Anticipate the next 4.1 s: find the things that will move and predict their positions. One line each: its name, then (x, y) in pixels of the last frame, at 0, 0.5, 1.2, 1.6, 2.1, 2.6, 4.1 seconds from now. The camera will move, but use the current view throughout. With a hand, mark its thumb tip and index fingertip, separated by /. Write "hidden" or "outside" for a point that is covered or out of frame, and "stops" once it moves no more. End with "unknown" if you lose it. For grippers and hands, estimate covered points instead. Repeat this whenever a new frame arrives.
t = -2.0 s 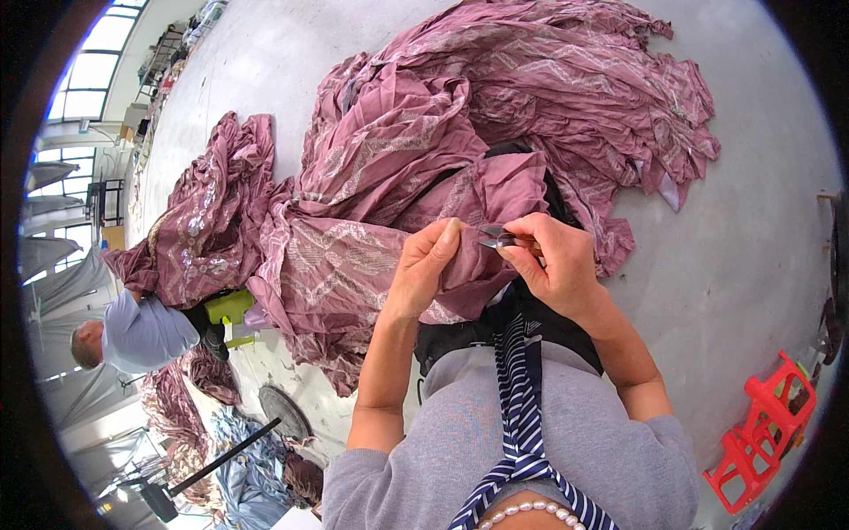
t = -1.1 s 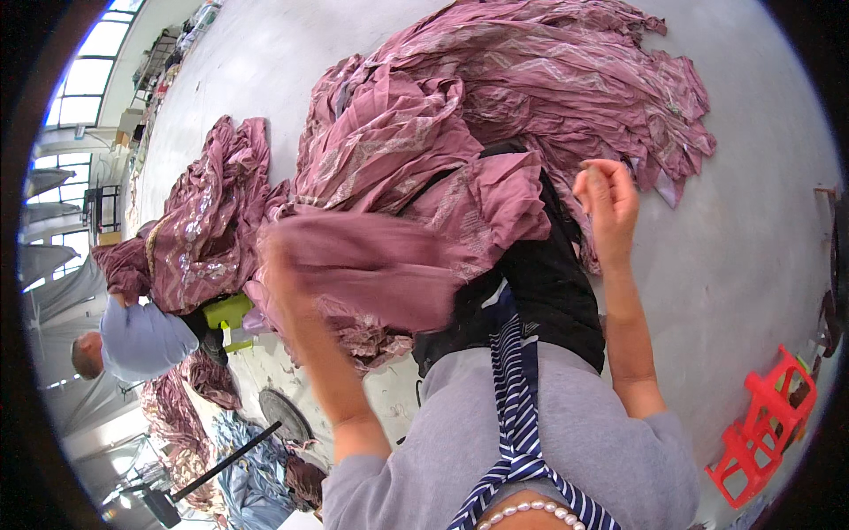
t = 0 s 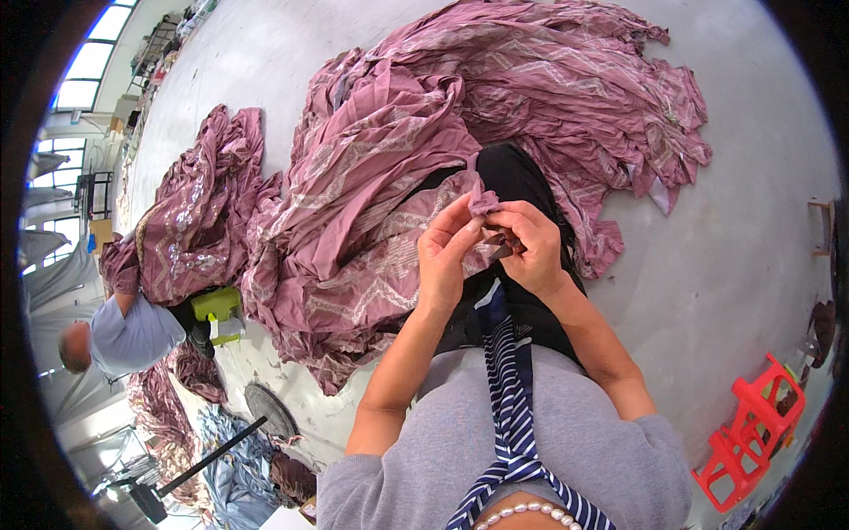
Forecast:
small black thread snips: (509, 238) (490, 281) (502, 231) (517, 205) (481, 229) (525, 225) (510, 234)
pink embroidered garment: (398, 272) (373, 290) (369, 287) (371, 289) (367, 289) (369, 289) (374, 286)
left hand: (475, 224)/(471, 192) (443, 216)/(438, 206) (462, 222)/(444, 215) (463, 225)/(443, 218) (455, 225)/(434, 216) (434, 217)/(437, 200) (465, 218)/(483, 231)
right hand: (496, 239)/(492, 218) (490, 253)/(483, 239) (463, 233)/(465, 223) (487, 201)/(491, 199) (480, 240)/(493, 222) (499, 225)/(505, 214) (490, 231)/(506, 225)

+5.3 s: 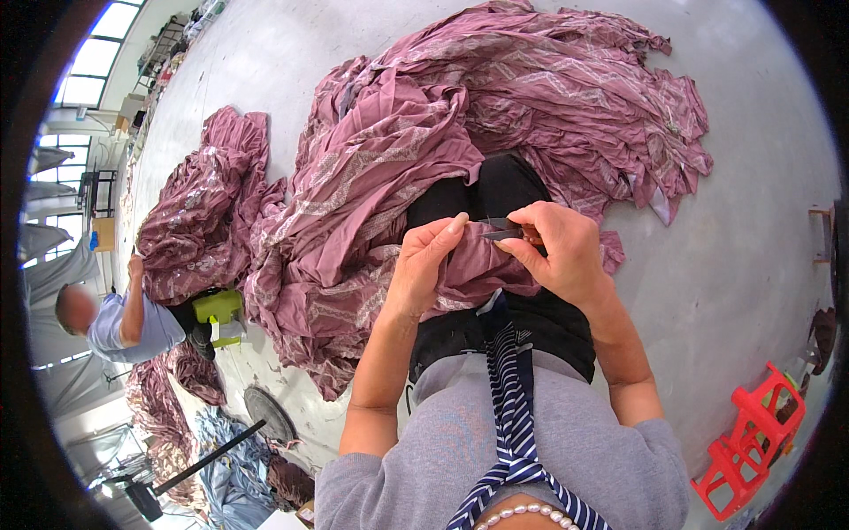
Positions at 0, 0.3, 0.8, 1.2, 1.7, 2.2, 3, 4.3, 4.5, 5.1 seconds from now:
small black thread snips: (511, 229) (511, 229) hidden hidden hidden hidden (627, 272) (530, 294) (526, 304) (535, 250)
pink embroidered garment: (378, 291) (379, 293) (310, 295) (327, 326) stops
pink embroidered garment: (541, 77) (541, 77) (541, 77) (541, 77) (541, 77) (607, 42) (580, 111) (453, 230) (445, 236) (453, 222)
left hand: (453, 219)/(477, 225) (454, 219)/(477, 224) (190, 276)/(166, 276) (355, 205)/(359, 165) (271, 224)/(264, 207) (295, 225)/(287, 213) (315, 217)/(298, 197) (378, 287)/(364, 276) (426, 302)/(406, 274) (411, 269)/(411, 254)
right hand: (503, 243)/(521, 220) (506, 241)/(524, 223) (622, 163)/(623, 158) (568, 192)/(571, 193) (597, 235)/(607, 238) (602, 137)/(604, 118) (618, 276)/(624, 269) (517, 310)/(520, 285) (522, 316)/(520, 299) (515, 245)/(511, 242)

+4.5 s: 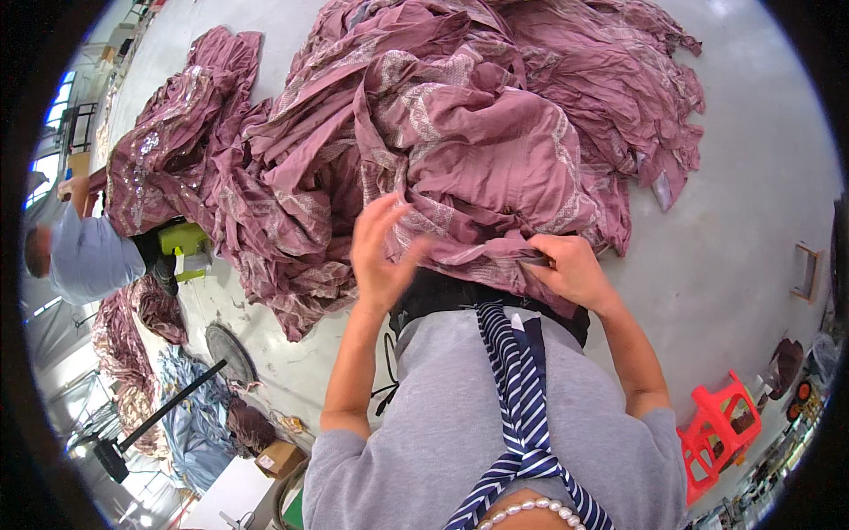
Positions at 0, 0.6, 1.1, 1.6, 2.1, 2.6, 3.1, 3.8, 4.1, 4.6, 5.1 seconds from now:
small black thread snips: (533, 257) (552, 201) (452, 147) (696, 224) (671, 242) (510, 193) (483, 264) (529, 161) (531, 156) (519, 173) (510, 190)
pink embroidered garment: (475, 162) (464, 156) (464, 154) (468, 153) (468, 151) (458, 154) (459, 156) (450, 160) (445, 157) (450, 132) (451, 136)
left hand: (423, 240)/(406, 205) (405, 203)/(407, 186) (383, 190)/(377, 175) (409, 181)/(390, 161) (414, 146)/(403, 142) (468, 280)/(467, 271) (453, 245)/(453, 243) (367, 202)/(377, 207) (346, 181)/(357, 189) (451, 194)/(437, 171) (409, 177)/(387, 185)
right hand: (527, 270)/(527, 251) (532, 191)/(526, 187) (456, 153)/(453, 144) (682, 206)/(677, 207) (664, 238)/(671, 231) (491, 202)/(482, 208) (463, 273)/(462, 257) (501, 169)/(500, 160) (505, 168)/(502, 161) (491, 177)/(489, 167) (505, 179)/(502, 164)

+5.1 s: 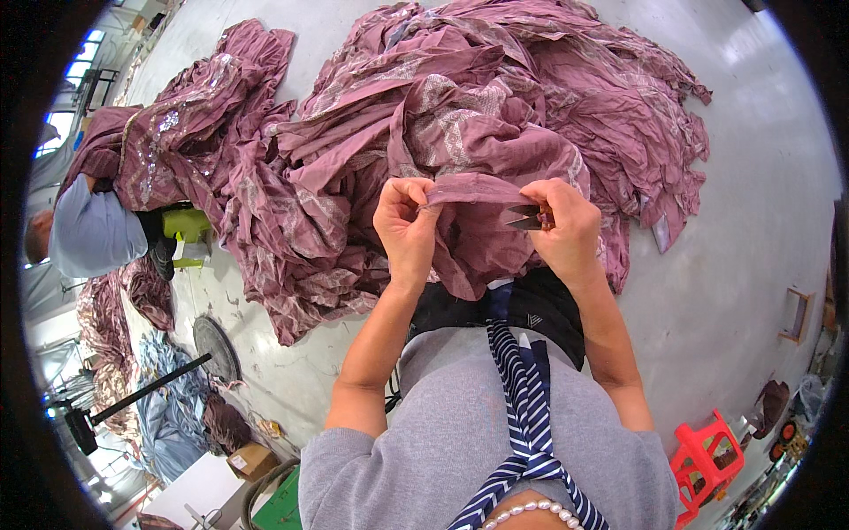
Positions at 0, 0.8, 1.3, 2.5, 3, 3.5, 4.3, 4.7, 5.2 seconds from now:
small black thread snips: (533, 217) (519, 262) (532, 270) (549, 209) (504, 217) (535, 228) (590, 176) (595, 187) (602, 206)
pink embroidered garment: (484, 162) (489, 160) (486, 161) (488, 160) (489, 156) (490, 158) (490, 164) (492, 173) (484, 183)
left hand: (442, 194)/(421, 199) (475, 226)/(468, 191) (467, 195)/(447, 196) (472, 204)/(450, 205) (480, 209)/(458, 208) (455, 202)/(459, 190) (452, 186)/(461, 188) (379, 174)/(390, 172) (278, 184)/(285, 173)
right hand: (528, 207)/(530, 193) (522, 247)/(515, 228) (504, 250)/(510, 241) (535, 208)/(533, 192) (496, 225)/(511, 207) (510, 224)/(518, 219) (562, 176)/(561, 176) (579, 181)/(573, 167) (584, 200)/(581, 199)

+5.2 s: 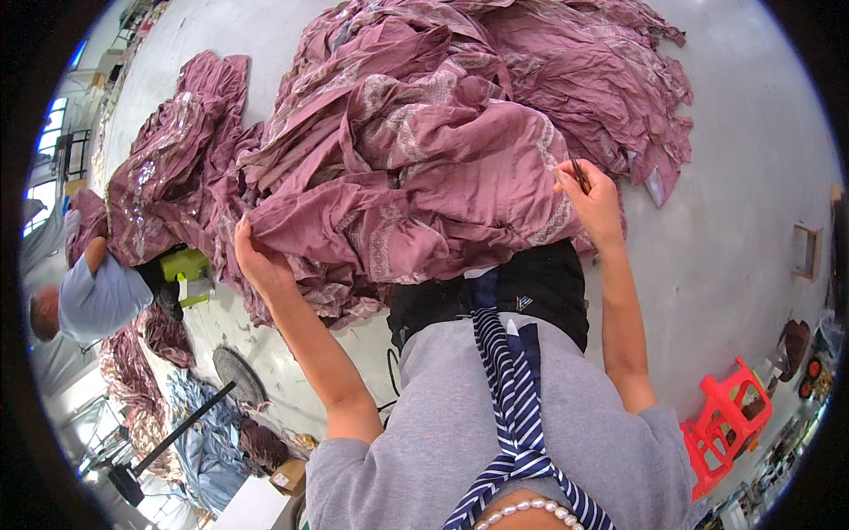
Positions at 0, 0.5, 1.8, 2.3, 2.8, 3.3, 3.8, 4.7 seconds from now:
small black thread snips: (581, 176) (543, 196) (581, 160) (519, 217) (541, 192) (563, 185) (549, 199) (531, 237)
pink embroidered garment: (444, 179) (444, 178) (463, 173) (463, 160) (460, 155) (455, 148) (461, 147) (455, 165)
left hand: (248, 220)/(254, 208) (359, 203)/(349, 187) (390, 192)/(395, 200) (392, 157)/(382, 157) (459, 194)/(456, 173) (526, 205)/(522, 187) (508, 177)/(509, 183) (504, 266)/(494, 253)
right hand: (560, 173)/(557, 173) (525, 197)/(525, 192) (551, 158)/(552, 165) (516, 207)/(507, 190) (512, 189)/(511, 191) (526, 177)/(531, 180) (542, 202)/(551, 192) (529, 237)/(532, 204)

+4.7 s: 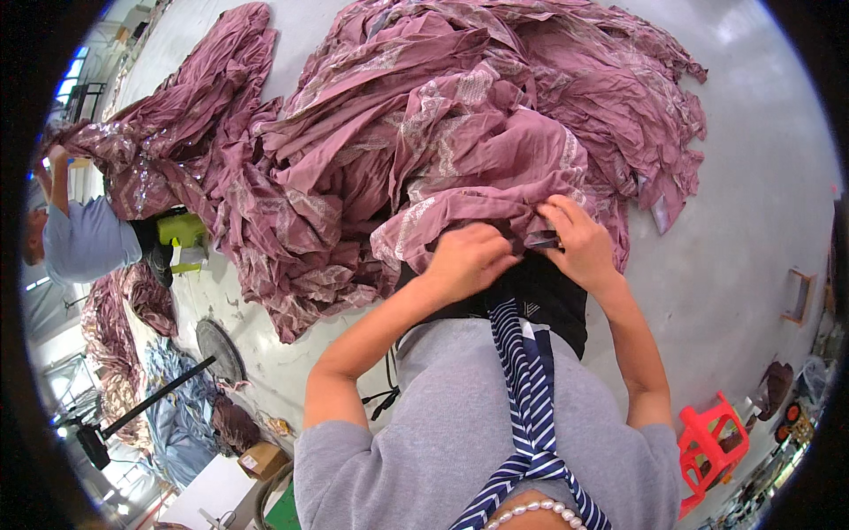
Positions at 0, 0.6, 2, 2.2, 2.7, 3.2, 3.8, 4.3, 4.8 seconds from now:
small black thread snips: (544, 241) (570, 135) (530, 236) (529, 234) (537, 244) (526, 242) (524, 253) (488, 269) (591, 212)
pink embroidered garment: (480, 162) (481, 153) (485, 161) (485, 162) (487, 162) (484, 163) (469, 167) (451, 170) (466, 155)
left hand: (514, 266)/(506, 252) (489, 224)/(483, 195) (484, 221)/(498, 227) (482, 220)/(497, 223) (474, 216)/(490, 216) (474, 215)/(490, 215) (473, 214)/(483, 221) (480, 229)/(485, 234) (456, 216)/(462, 217)
right hand: (542, 241)/(549, 209) (547, 141)/(540, 145) (527, 243)/(542, 233) (529, 240)/(543, 229) (536, 253)/(546, 239) (525, 255)/(541, 240) (525, 270)/(538, 241) (496, 288)/(513, 267) (572, 233)/(583, 207)

